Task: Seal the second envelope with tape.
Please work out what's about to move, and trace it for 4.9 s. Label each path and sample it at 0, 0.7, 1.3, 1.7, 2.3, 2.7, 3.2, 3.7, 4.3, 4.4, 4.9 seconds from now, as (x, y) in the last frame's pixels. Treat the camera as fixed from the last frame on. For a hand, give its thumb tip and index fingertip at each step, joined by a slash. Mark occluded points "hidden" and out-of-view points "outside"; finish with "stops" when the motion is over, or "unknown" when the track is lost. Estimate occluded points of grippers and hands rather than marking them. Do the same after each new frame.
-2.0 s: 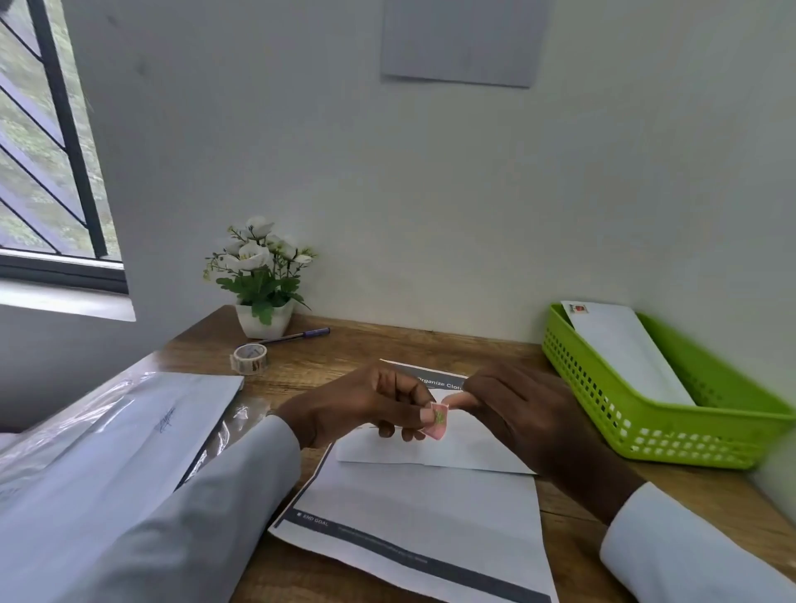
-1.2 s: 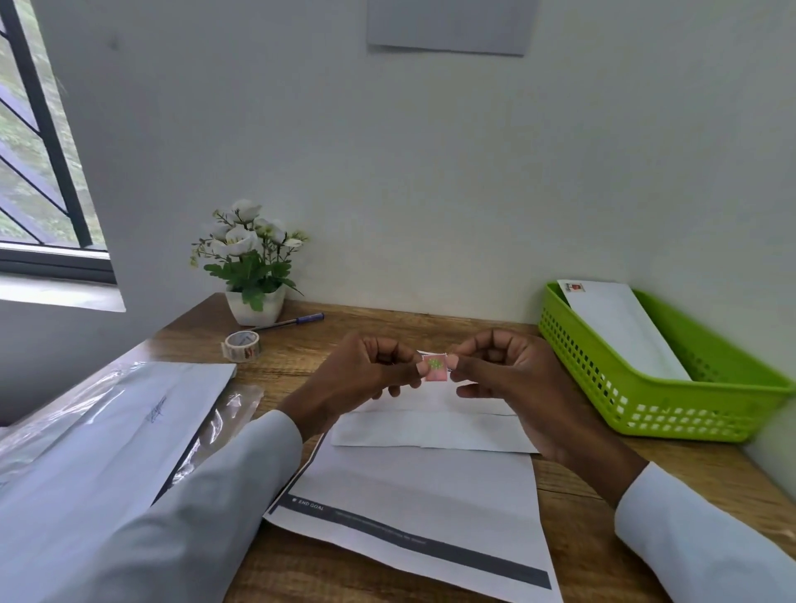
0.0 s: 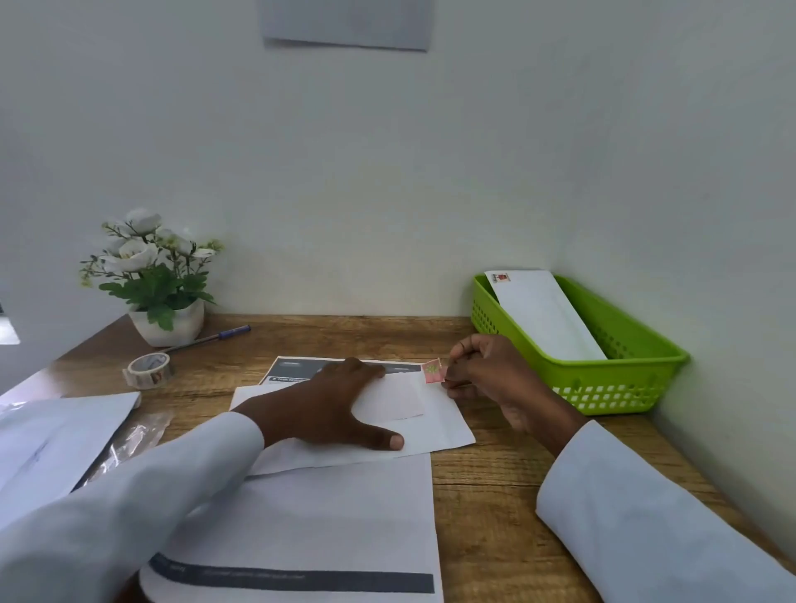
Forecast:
small pink stamp: (433, 372) (419, 380) (415, 386) (413, 387) (412, 391) (412, 390) (408, 388) (408, 388) (403, 373) (403, 358) (410, 142)
white window envelope: (354, 420) (343, 429) (342, 430) (342, 432) (343, 430) (343, 430) (343, 430) (340, 432) (323, 445) (322, 431) (421, 271)
left hand: (400, 437)/(388, 365) (387, 448)/(402, 387) (388, 448)/(402, 391) (388, 449)/(402, 391) (388, 452)/(405, 380) (386, 453)/(400, 377) (386, 453)/(393, 373) (389, 449)/(376, 380) (367, 392)/(355, 380) (357, 364)/(337, 370) (391, 194)/(395, 208)
right hand: (444, 374)/(449, 361) (427, 380)/(436, 362) (424, 388)/(432, 367) (410, 390)/(425, 372) (407, 392)/(412, 388) (408, 389)/(406, 377) (429, 400)/(395, 386) (426, 399)/(407, 380) (428, 388)/(422, 380) (421, 375)/(430, 371) (470, 260)/(458, 259)

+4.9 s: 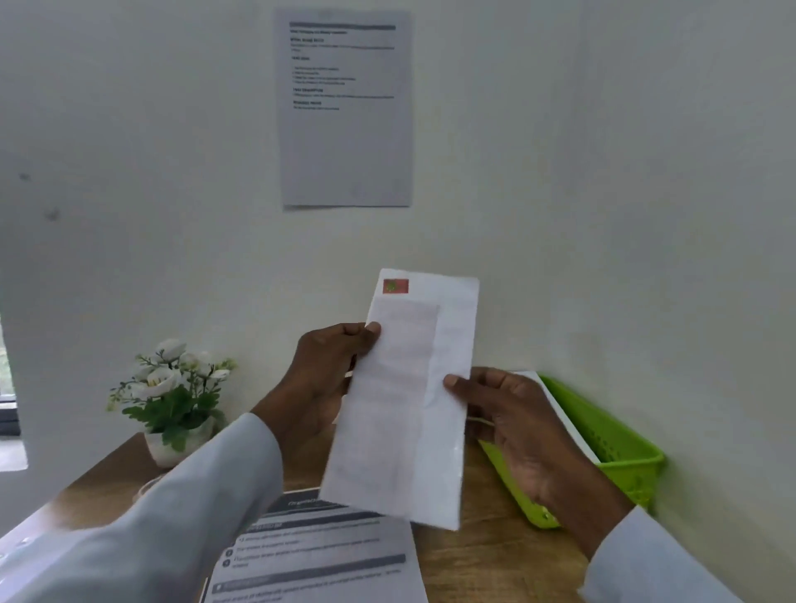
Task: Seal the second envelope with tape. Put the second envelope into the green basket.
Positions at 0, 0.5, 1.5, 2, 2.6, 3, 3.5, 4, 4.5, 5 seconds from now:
small pink stamp: (396, 286) (478, 308) (498, 385) (493, 386) stops
white window envelope: (408, 395) (533, 377) (541, 424) (525, 424) stops
printed paper sheet: (317, 578) (317, 578) (317, 578) (317, 578) outside (334, 555) (333, 522) (335, 503) (345, 555) (339, 534)
left hand: (382, 329)/(386, 339) (484, 347)/(484, 350) (501, 404)/(489, 386) (474, 399)/(444, 399) (277, 551)/(233, 524) (291, 519)/(263, 466) (299, 517)/(286, 466) (277, 510)/(294, 488) (298, 520)/(304, 507) (288, 505)/(281, 447)
right hand: (449, 383)/(440, 380) (559, 352)/(566, 361) (578, 405)/(570, 394) (479, 399)/(489, 404) (368, 548)/(396, 532) (386, 518)/(409, 467) (399, 500)/(390, 484) (415, 488)/(397, 473) (417, 483)/(404, 475) (398, 505)/(397, 480)

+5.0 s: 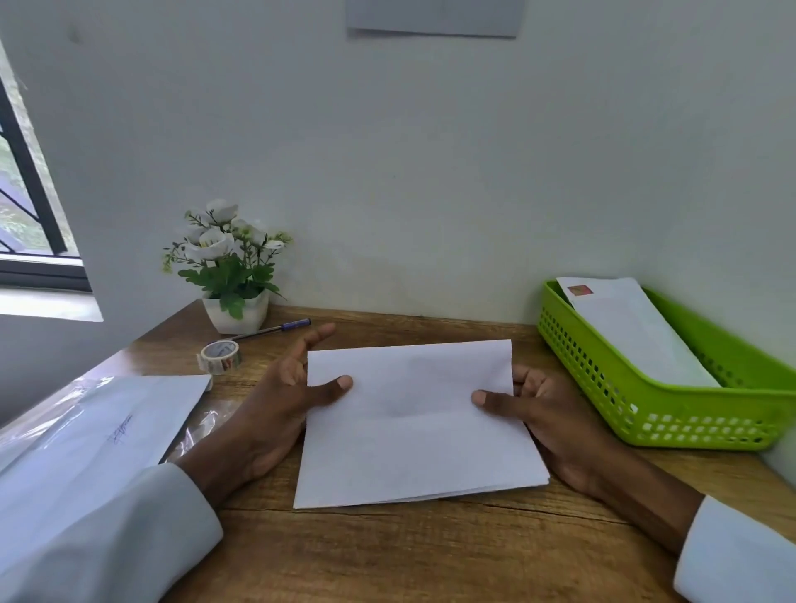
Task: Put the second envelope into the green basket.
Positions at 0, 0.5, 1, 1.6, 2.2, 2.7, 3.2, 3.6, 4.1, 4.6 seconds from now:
printed paper sheet: (417, 420) (417, 405) (416, 413) (411, 421) (422, 447) (403, 422) (406, 441) (409, 444) (410, 447) (430, 448)
left hand: (355, 384)/(345, 325) (367, 405)/(372, 369) (343, 382)/(361, 390) (364, 376)/(369, 374) (394, 412)/(395, 406) (371, 383)/(369, 385) (395, 413)/(403, 395) (405, 447)/(387, 388) (386, 451)/(349, 389) (240, 363)/(244, 329)
right hand: (474, 400)/(470, 375) (473, 413)/(457, 390) (519, 389)/(478, 395) (479, 409)/(471, 398) (384, 417)/(394, 414) (434, 391)/(441, 401) (415, 415)/(400, 409) (428, 445)/(431, 395) (455, 450)/(465, 396) (246, 354)/(261, 319)

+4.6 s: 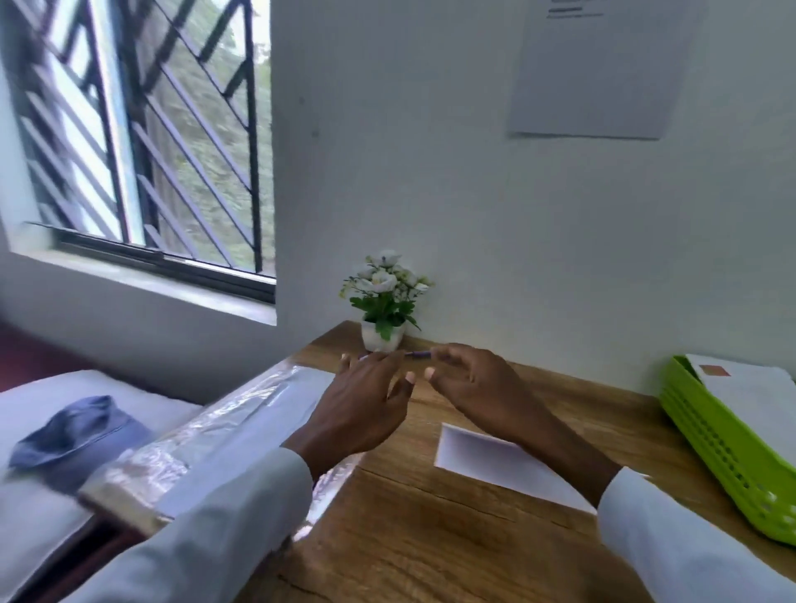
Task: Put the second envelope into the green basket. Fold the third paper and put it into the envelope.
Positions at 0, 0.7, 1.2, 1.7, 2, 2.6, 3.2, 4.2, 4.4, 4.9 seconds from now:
printed paper sheet: (522, 470) (522, 470) (522, 470) (522, 470) (522, 470) (522, 470) (522, 470) (522, 470) (522, 470) (599, 488)
white envelope with handwriting: (255, 441) (303, 451) (325, 420) (390, 372) (453, 401) (457, 421) (489, 404) (507, 393) (490, 385) (452, 383)
left hand: (415, 372)/(413, 349) (327, 405)/(297, 370) (326, 347)/(346, 342) (417, 305)/(434, 301) (486, 345)/(516, 330) (509, 379)/(525, 361) (559, 446)/(552, 346) (535, 450)/(542, 345) (517, 430)/(522, 345) (479, 431)/(492, 349)
right hand: (423, 366)/(428, 344) (344, 414)/(361, 392) (389, 378)/(401, 359) (492, 347)/(500, 324) (551, 390)/(563, 377) (567, 413)/(571, 405) (589, 398)/(575, 397) (607, 421)/(573, 389) (603, 397)/(581, 379) (559, 494)/(549, 441)

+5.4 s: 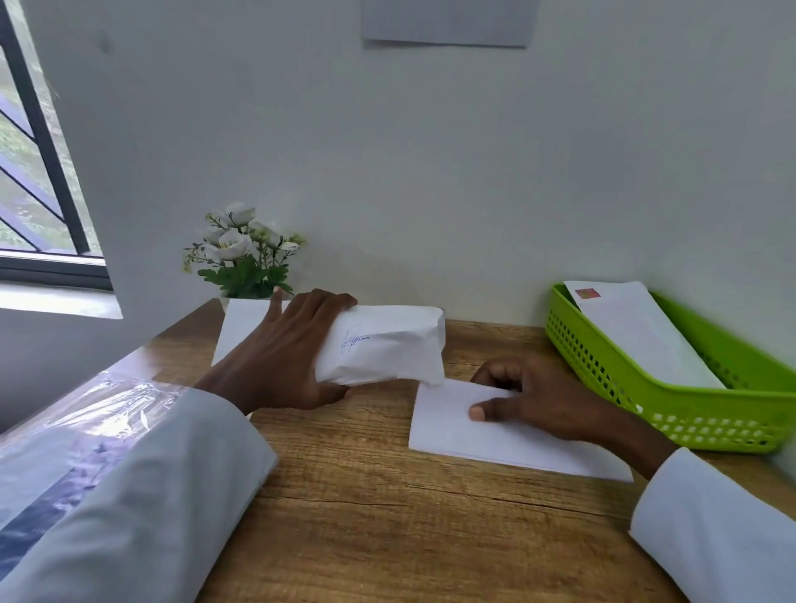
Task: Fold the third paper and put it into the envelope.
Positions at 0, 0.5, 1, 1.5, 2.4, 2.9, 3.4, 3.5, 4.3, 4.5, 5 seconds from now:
printed paper sheet: (512, 431) (531, 380) (519, 404) (518, 424) (510, 400) (494, 375) hidden hidden hidden hidden hidden
white envelope with handwriting: (330, 343) (329, 336) (327, 340) (350, 358) (356, 358) (353, 349) (362, 352) (366, 352) (386, 308) (414, 292) (452, 324)
left hand: (352, 395)/(352, 303) (350, 389)/(352, 291) (363, 399)/(366, 295) (379, 420)/(411, 319) (385, 423)/(423, 323) (382, 412)/(412, 310) (394, 412)/(418, 305) (395, 412)/(422, 307) (432, 361)/(390, 251) (458, 352)/(382, 235) (420, 319)/(418, 312)
right hand: (468, 409)/(467, 399) (499, 340)/(489, 331) (485, 368)/(470, 358) (472, 382)/(480, 299) (483, 366)/(488, 307) (489, 368)/(488, 355) (487, 360)/(493, 359) (486, 365)/(489, 359) (490, 336)/(457, 311) (439, 352)/(450, 306) (483, 332)/(478, 307)

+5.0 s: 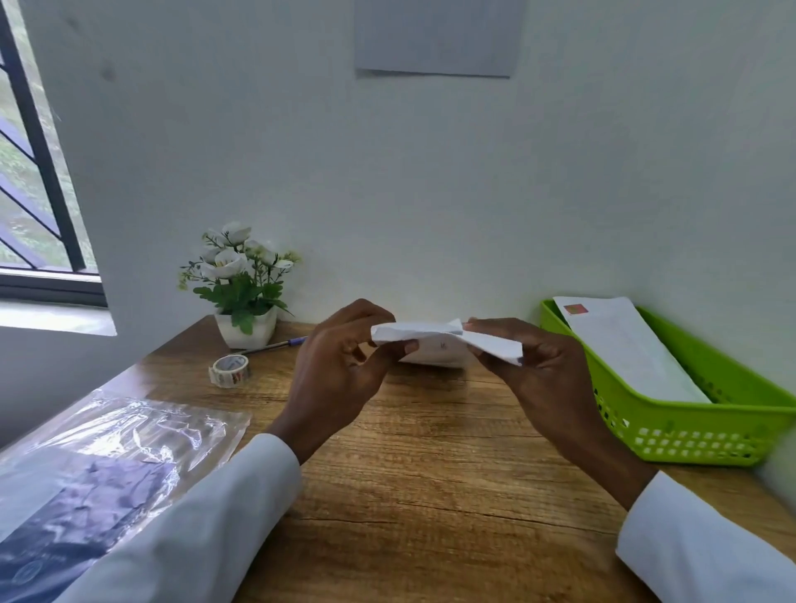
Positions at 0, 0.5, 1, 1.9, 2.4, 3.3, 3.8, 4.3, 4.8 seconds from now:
white envelope with handwriting: (442, 342) (441, 342) (443, 335) (443, 359) (434, 342) (403, 329) (412, 380) (399, 425) (412, 441)
left hand: (411, 337)/(409, 330) (421, 345)/(420, 342) (408, 328)/(390, 307) (440, 359)/(438, 350) (416, 332)/(414, 329) (327, 271)/(331, 270) (317, 338)/(316, 335) (303, 400)/(308, 379) (392, 413)/(375, 380)
right hand: (472, 350)/(467, 325) (479, 340)/(472, 335) (486, 332)/(512, 311) (456, 358)/(447, 345) (474, 334)/(466, 327) (482, 353)/(480, 350) (491, 366)/(493, 353) (467, 408)/(488, 371) (466, 446)/(461, 393)

